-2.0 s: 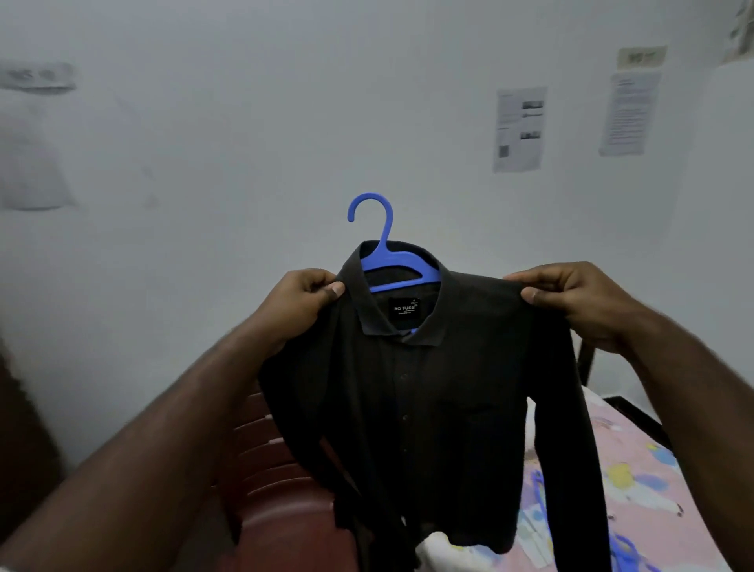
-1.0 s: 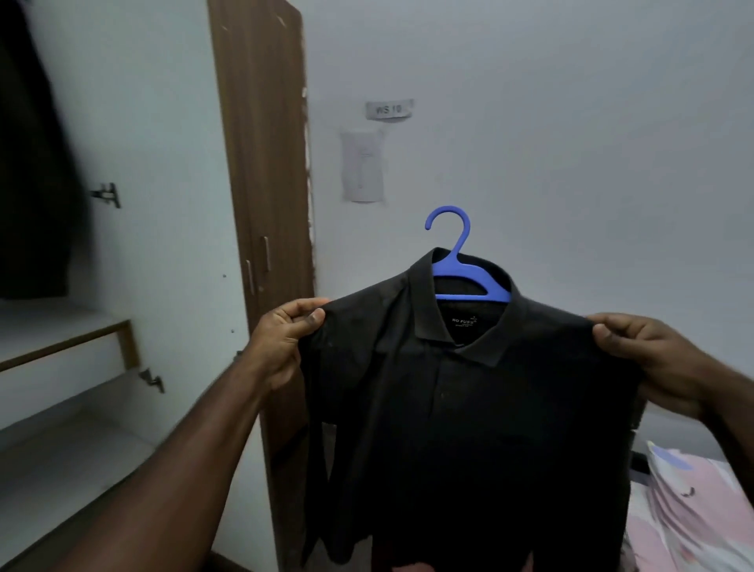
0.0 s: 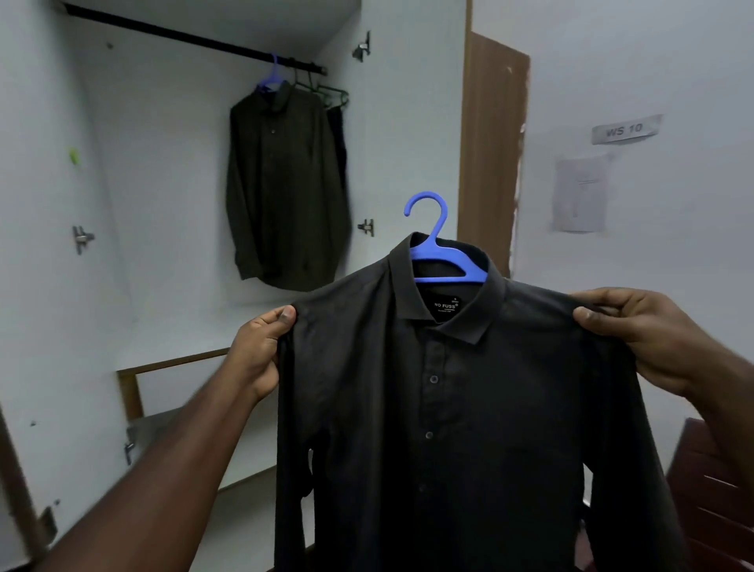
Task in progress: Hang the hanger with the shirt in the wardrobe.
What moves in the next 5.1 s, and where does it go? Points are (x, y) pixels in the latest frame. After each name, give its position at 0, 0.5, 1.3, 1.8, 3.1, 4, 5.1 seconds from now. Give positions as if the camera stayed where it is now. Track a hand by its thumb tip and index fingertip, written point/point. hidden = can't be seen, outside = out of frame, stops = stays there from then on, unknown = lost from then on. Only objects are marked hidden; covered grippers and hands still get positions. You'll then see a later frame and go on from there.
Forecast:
dark grey button-up shirt on a blue hanger: (448, 425) (347, 379) (318, 319) (288, 274) (268, 209) (266, 169) (257, 187)
left hand: (295, 310)/(309, 311) (199, 272)/(214, 273) (202, 242)/(212, 241) (186, 203)/(193, 200) (182, 150)/(185, 145) (215, 108)/(223, 105) (247, 163)/(248, 159)
right hand: (574, 322)/(561, 307) (420, 272)/(419, 259) (367, 229)/(359, 224) (319, 208)/(319, 203) (296, 151)/(291, 145) (291, 101)/(289, 95) (296, 141)/(300, 134)

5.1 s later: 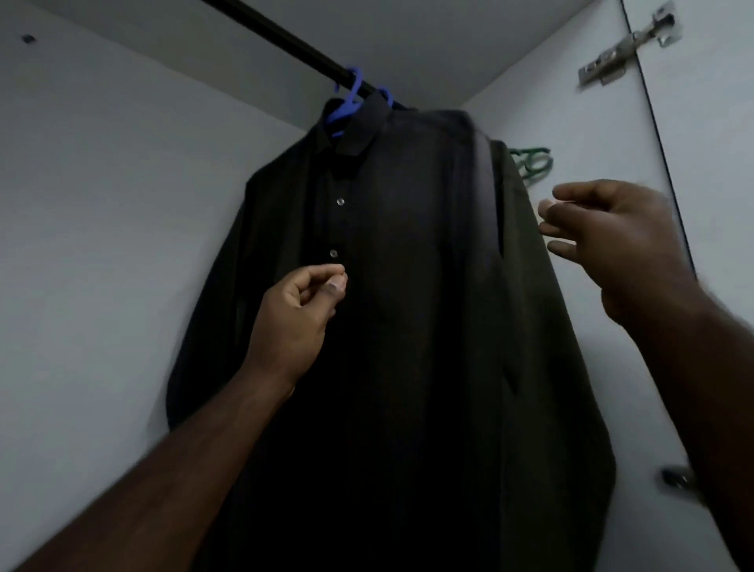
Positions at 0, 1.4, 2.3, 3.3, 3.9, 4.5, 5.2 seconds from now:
dark grey button-up shirt on a blue hanger: (359, 354) (470, 366) (477, 407) (399, 346) (370, 355) (376, 363) (383, 374)
left hand: (339, 280)/(344, 268) outside outside outside outside outside outside
right hand: (543, 205)/(548, 191) outside unknown

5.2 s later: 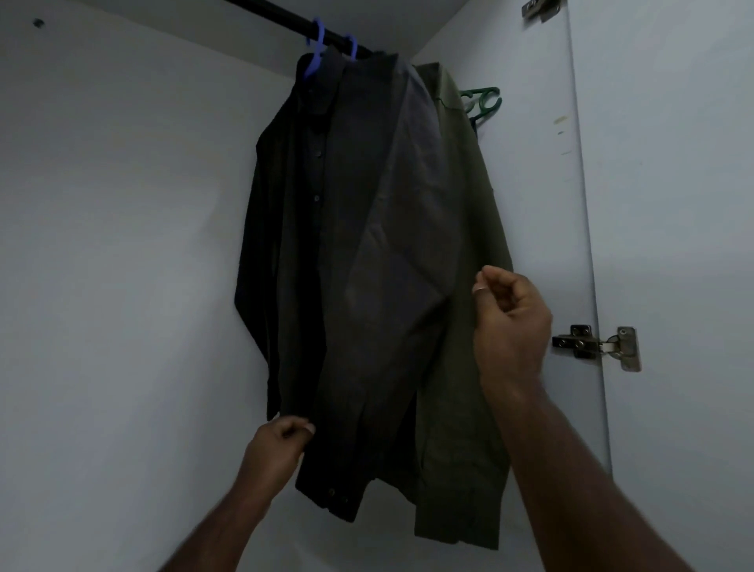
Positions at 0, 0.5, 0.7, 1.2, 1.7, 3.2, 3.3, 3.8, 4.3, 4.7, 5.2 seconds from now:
dark grey button-up shirt on a blue hanger: (348, 277) (366, 269) (366, 269) (363, 271) (353, 270) (368, 263) (365, 262) (383, 268) (393, 277) (382, 270) (386, 275)
left hand: (311, 428)/(315, 426) (257, 404)/(251, 394) (248, 411)/(235, 404) (244, 403)/(247, 405) (239, 403)/(235, 400) (305, 420)/(273, 402) (305, 420)/(268, 398) (321, 419)/(291, 385) (406, 395)/(393, 373) (401, 383)/(396, 376) (328, 374)/(336, 375)
right hand: (483, 282)/(487, 268) (324, 383)/(321, 358) (295, 390)/(294, 366) (279, 383)/(278, 371) (292, 377)/(287, 364) (330, 390)/(328, 363) (323, 391)/(319, 362) (318, 380)/(311, 344) (491, 363)/(501, 344) (481, 375)/(486, 358) (441, 399)/(451, 386)

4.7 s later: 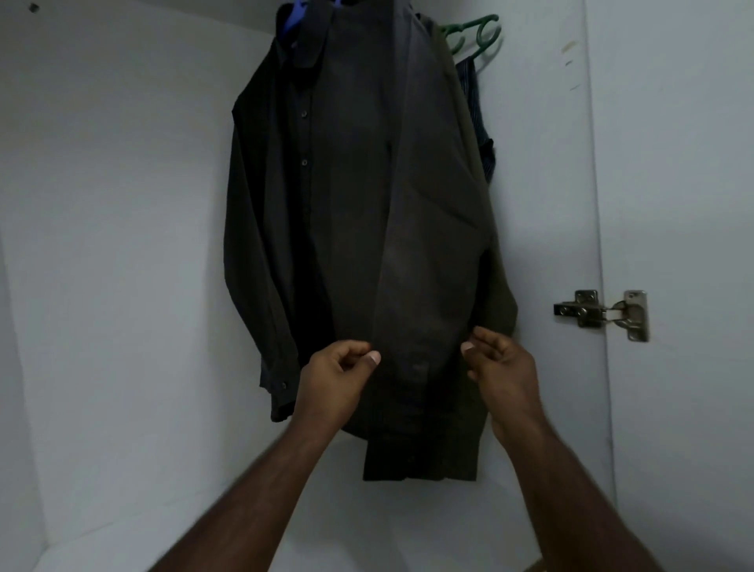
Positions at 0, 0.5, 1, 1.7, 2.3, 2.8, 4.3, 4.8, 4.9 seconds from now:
dark grey button-up shirt on a blue hanger: (353, 236) (348, 240) (331, 235) (334, 232) (358, 233) (364, 237) (348, 244) (357, 231) (357, 231)
left hand: (375, 353)/(371, 346) (295, 343)/(301, 344) (248, 328)/(258, 330) (244, 326)/(254, 326) (238, 317)/(246, 315) (294, 323)/(299, 324) (338, 382)/(326, 342) (370, 427)/(336, 367) (381, 432)/(341, 367)
right hand: (464, 346)/(474, 328) (403, 370)/(412, 357) (342, 348)/(343, 344) (378, 260)/(382, 259) (474, 221)/(469, 225) (478, 221)/(476, 226) (442, 299)/(461, 265) (409, 442)/(435, 359) (422, 449)/(442, 361)

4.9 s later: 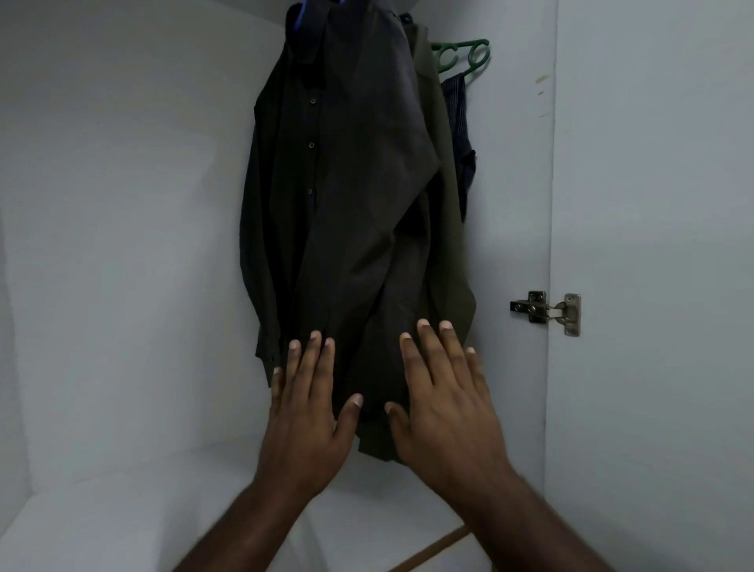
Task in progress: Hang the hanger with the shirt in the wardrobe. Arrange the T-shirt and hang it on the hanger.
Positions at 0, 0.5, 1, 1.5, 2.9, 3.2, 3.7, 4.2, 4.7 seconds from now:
left hand: (355, 395)/(325, 340) (474, 463)/(422, 381) outside/(665, 547) unknown
right hand: (387, 410)/(410, 340) (497, 471)/(508, 377) outside unknown

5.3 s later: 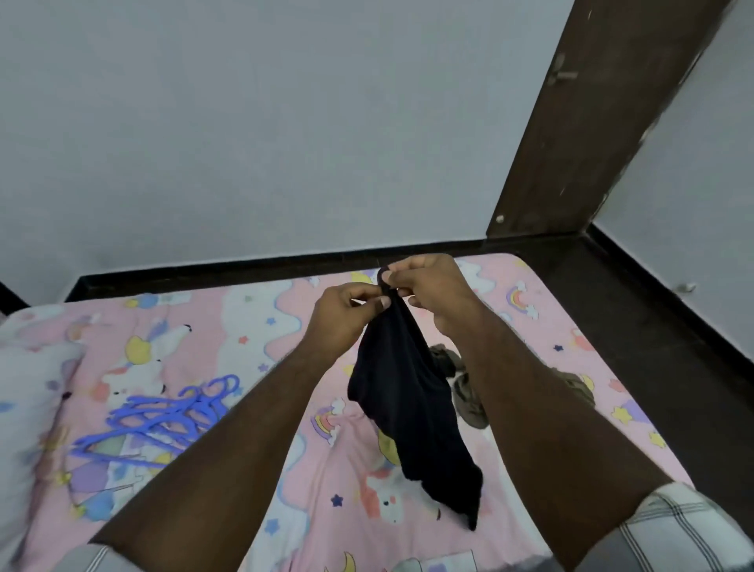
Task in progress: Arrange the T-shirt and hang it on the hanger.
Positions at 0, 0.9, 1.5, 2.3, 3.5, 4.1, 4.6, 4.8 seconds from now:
black T-shirt: (412, 395) (333, 393) (319, 404) (319, 404) (319, 404) (325, 326) (300, 306) (300, 319)
olive green T-shirt with white lettering: (445, 361) (445, 361) (445, 361) (488, 345) (572, 399) stops
left hand: (384, 300)/(389, 297) (265, 289)/(256, 291) (402, 420)/(407, 422) (512, 379)/(513, 371) (362, 402)/(364, 404) (269, 254)/(274, 256) (230, 139)/(235, 139) (239, 141)/(245, 141)
right hand: (385, 277)/(387, 276) (379, 334)/(373, 333) (435, 412)/(428, 413) (527, 372)/(527, 366) (424, 373)/(418, 369) (399, 255)/(386, 253) (364, 282)/(356, 264) (340, 288)/(333, 259)

